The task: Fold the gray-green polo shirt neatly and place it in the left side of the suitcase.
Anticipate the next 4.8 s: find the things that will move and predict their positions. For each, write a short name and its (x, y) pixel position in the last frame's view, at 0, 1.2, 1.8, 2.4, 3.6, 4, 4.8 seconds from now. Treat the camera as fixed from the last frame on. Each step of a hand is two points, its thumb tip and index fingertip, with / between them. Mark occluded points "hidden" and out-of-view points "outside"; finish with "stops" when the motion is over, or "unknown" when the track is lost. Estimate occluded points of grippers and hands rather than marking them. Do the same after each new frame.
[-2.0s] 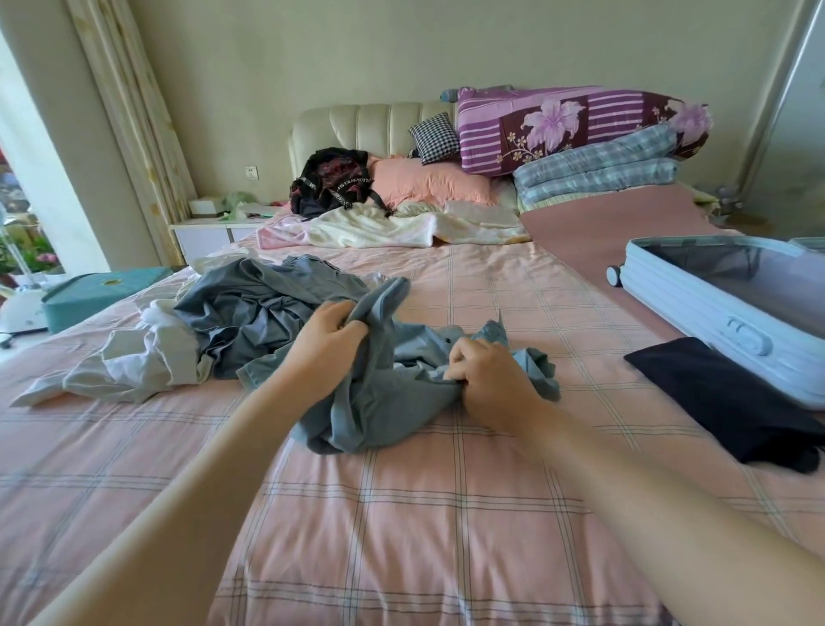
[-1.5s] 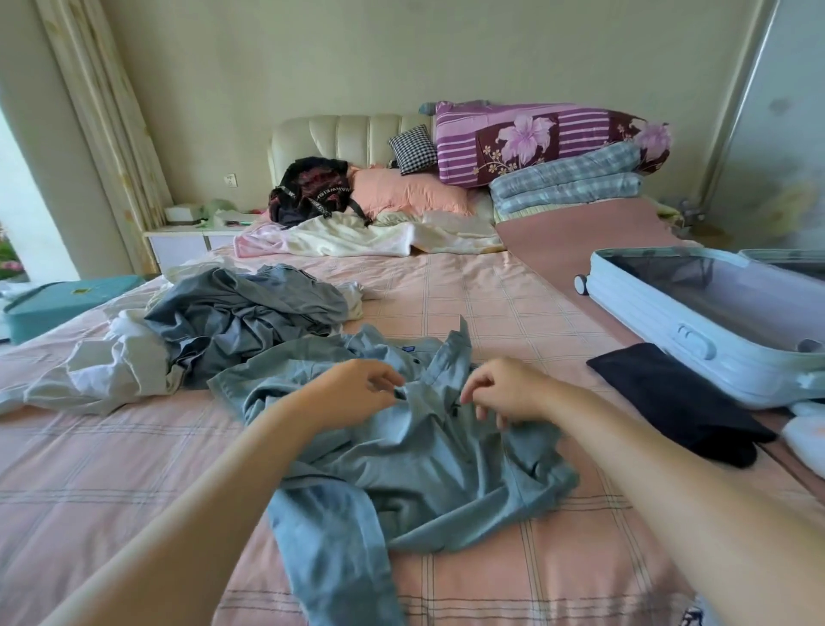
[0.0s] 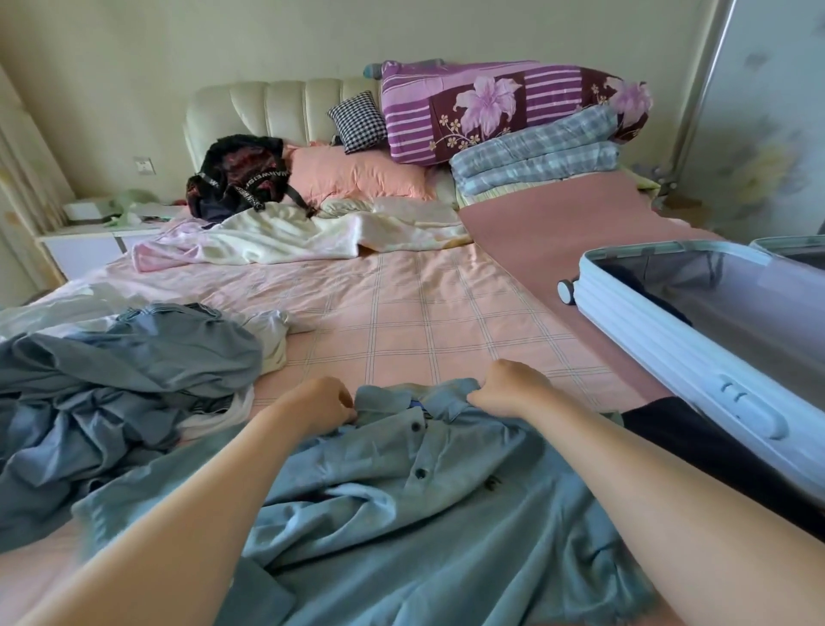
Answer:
gray-green polo shirt: (419, 523) (346, 477) (355, 466) (408, 497) (394, 510) (372, 577) (373, 585)
left hand: (354, 411)/(346, 416) (521, 516)/(483, 470) (536, 414)/(523, 429) (288, 409)/(306, 393) (285, 544)/(294, 484) (99, 574)/(134, 562) outside/(340, 623)
right hand: (475, 399)/(493, 402) (516, 413)/(513, 409) (572, 340)/(555, 339) (439, 382)/(410, 376) (285, 505)/(290, 497) (242, 564)/(262, 571) outside

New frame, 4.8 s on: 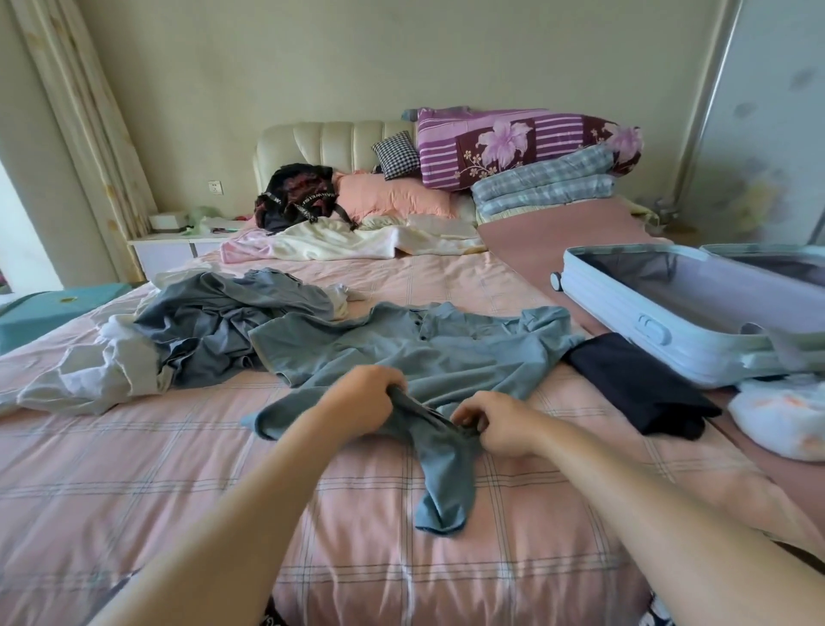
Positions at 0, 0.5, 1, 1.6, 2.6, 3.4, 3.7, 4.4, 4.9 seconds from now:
gray-green polo shirt: (419, 381) (411, 382) (456, 436) (434, 435) (448, 442) (467, 449) (434, 405) (431, 391) (439, 404)
left hand: (375, 394)/(402, 396) (381, 495)/(421, 435) (460, 493)/(472, 471) (277, 511)/(281, 514) (527, 525)/(527, 522) (523, 389)/(525, 387) (542, 334)/(545, 328) (503, 302)/(496, 298) (429, 327)/(413, 326)
right hand: (486, 432)/(451, 427) (478, 419)/(454, 426) (597, 446)/(590, 446) (389, 500)/(382, 469) (576, 462)/(587, 426) (580, 365)/(560, 364) (579, 330)/(566, 325) (532, 313)/(534, 316) (464, 322)/(456, 320)

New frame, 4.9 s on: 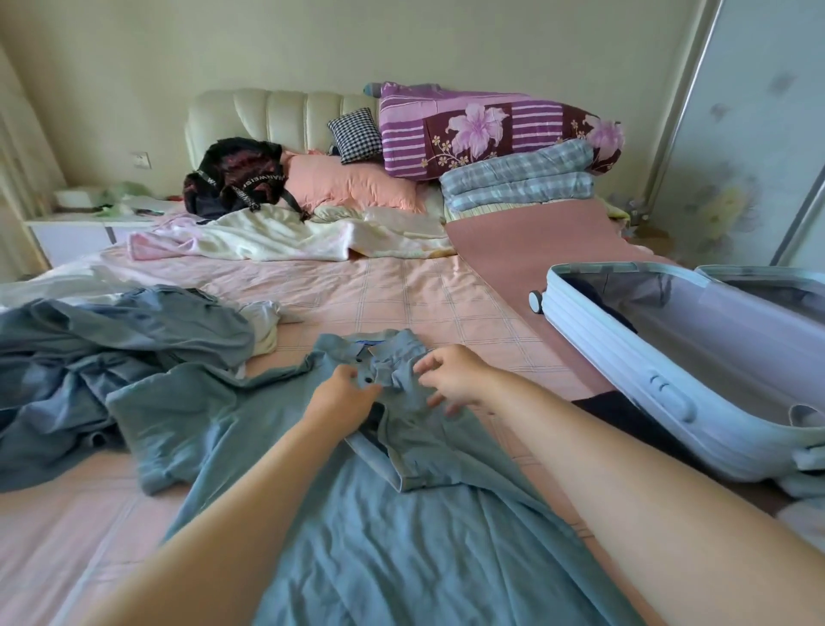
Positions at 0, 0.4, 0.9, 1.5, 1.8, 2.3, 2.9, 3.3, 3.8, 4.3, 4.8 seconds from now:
gray-green polo shirt: (387, 497) (382, 494) (370, 475) (368, 473) (365, 481) (362, 495) (376, 474) (351, 456) (355, 465) (348, 485) (347, 570)
left hand: (377, 384)/(357, 376) (324, 386)/(336, 365) (336, 376)/(347, 372) (373, 400)/(351, 419) (335, 416)/(341, 426) (341, 446)/(332, 461) (349, 378)/(333, 376) (302, 346)/(296, 338) (353, 433)/(346, 408) (321, 431)/(348, 418) (428, 560)/(454, 533)
right hand: (425, 379)/(415, 373) (383, 455)/(394, 422) (419, 354)/(415, 355) (415, 369)/(400, 362) (402, 407)/(405, 384) (394, 437)/(394, 396) (431, 362)/(415, 348) (429, 333)/(425, 332) (391, 379)/(382, 384) (382, 438)/(384, 399) (438, 574)/(462, 555)

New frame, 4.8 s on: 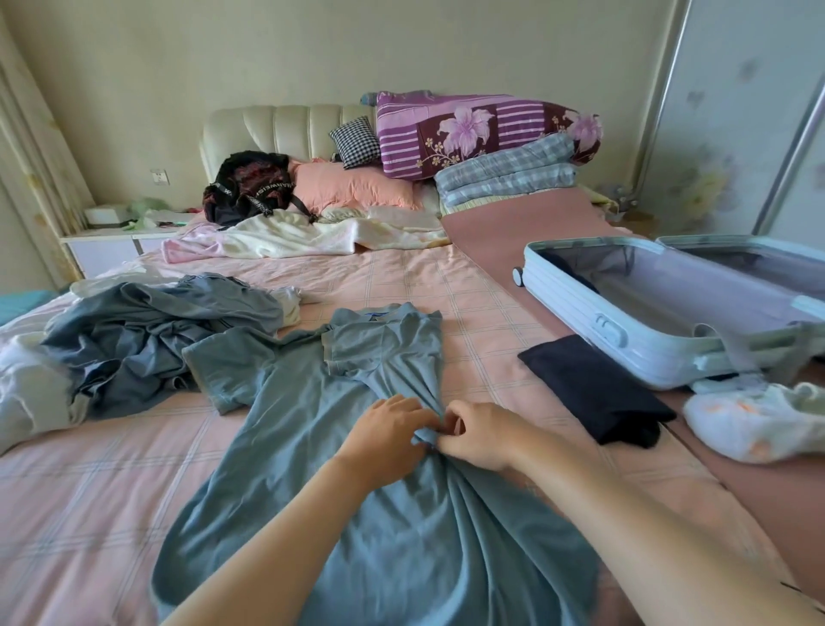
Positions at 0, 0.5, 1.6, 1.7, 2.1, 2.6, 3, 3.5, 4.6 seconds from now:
gray-green polo shirt: (367, 445) (354, 493) (363, 492) (370, 485) (353, 479) (327, 488) (327, 443) (347, 422) (393, 403)
left hand: (424, 440)/(443, 422) (377, 466)/(389, 466) (379, 514)/(377, 499) (364, 476)/(363, 467) (284, 540)/(279, 509) (196, 496)/(199, 503) (216, 391)/(208, 394) (255, 329)/(263, 320) (350, 332)/(352, 319)
right hand: (430, 441)/(448, 434) (414, 556)/(431, 530) (456, 483)/(447, 463) (420, 484)/(405, 436) (288, 550)/(307, 506) (222, 508)/(203, 526) (236, 412)/(243, 378) (318, 322)/(319, 310) (428, 314)/(434, 311)

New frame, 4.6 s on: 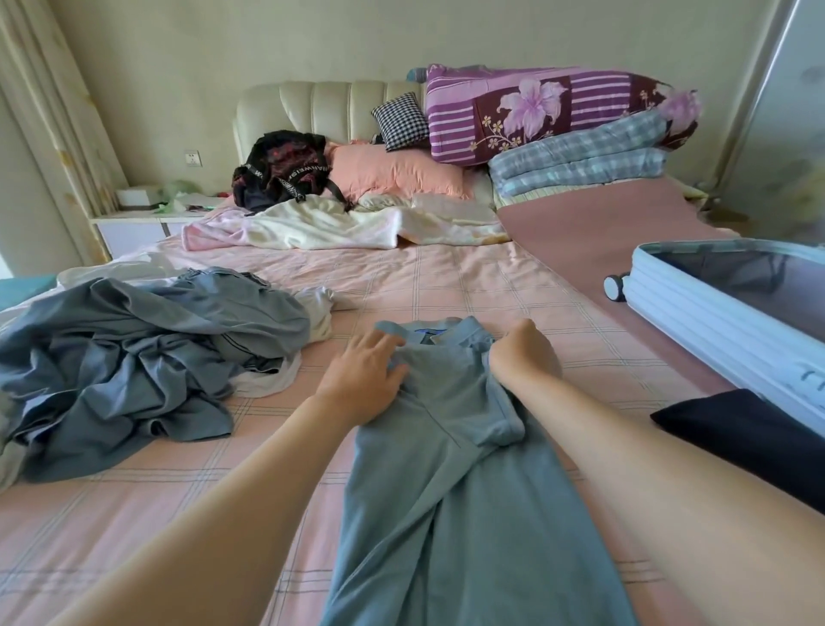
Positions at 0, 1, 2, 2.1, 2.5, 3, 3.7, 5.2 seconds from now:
gray-green polo shirt: (458, 471) (455, 463) (457, 583) (464, 604) outside outside outside outside
left hand: (401, 362)/(402, 342) (411, 384)/(402, 353) (377, 588)/(373, 551) outside/(352, 588) outside outside (442, 576)/(440, 519) outside
right hand: (512, 342)/(516, 336) (460, 383)/(451, 360) (455, 560)/(415, 506) outside/(409, 591) outside outside (546, 531)/(515, 499) outside

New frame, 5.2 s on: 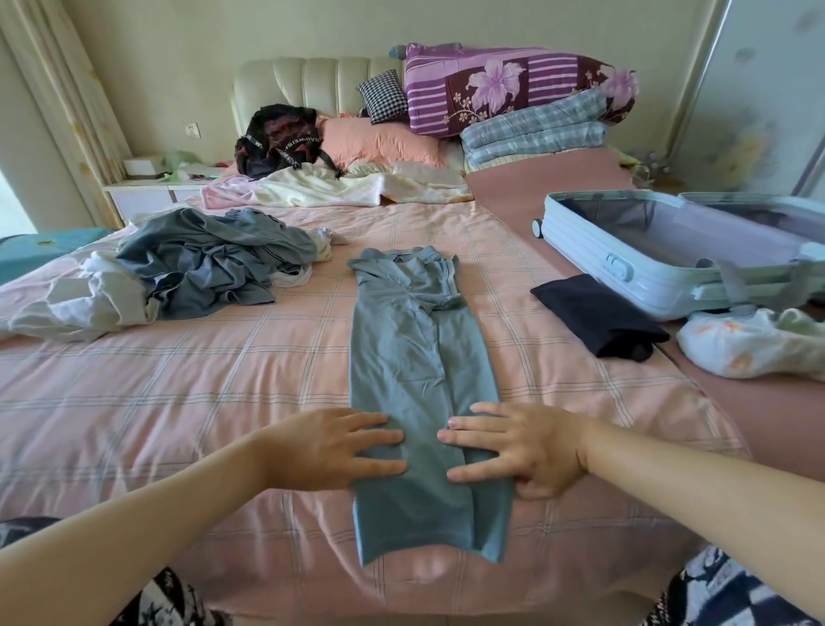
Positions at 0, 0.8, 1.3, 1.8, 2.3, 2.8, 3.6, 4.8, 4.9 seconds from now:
gray-green polo shirt: (419, 381) (414, 326) (416, 328) (418, 329) (420, 325) (412, 316) (414, 317) (420, 317) (422, 313)
left hand: (368, 468)/(402, 455) (364, 368)/(404, 312) (356, 287)/(359, 298) (396, 310)/(396, 308) (386, 306)/(394, 289) (390, 398)/(396, 331) (361, 304)/(359, 304) (366, 314)/(359, 321) (367, 301)/(366, 307)
right hand: (511, 474)/(450, 464) (484, 329)/(452, 324) (471, 297)/(476, 314) (460, 305)/(453, 319) (467, 300)/(457, 298) (446, 390)/(433, 331) (469, 305)/(474, 305) (476, 320)/(486, 316) (474, 302)/(480, 304)

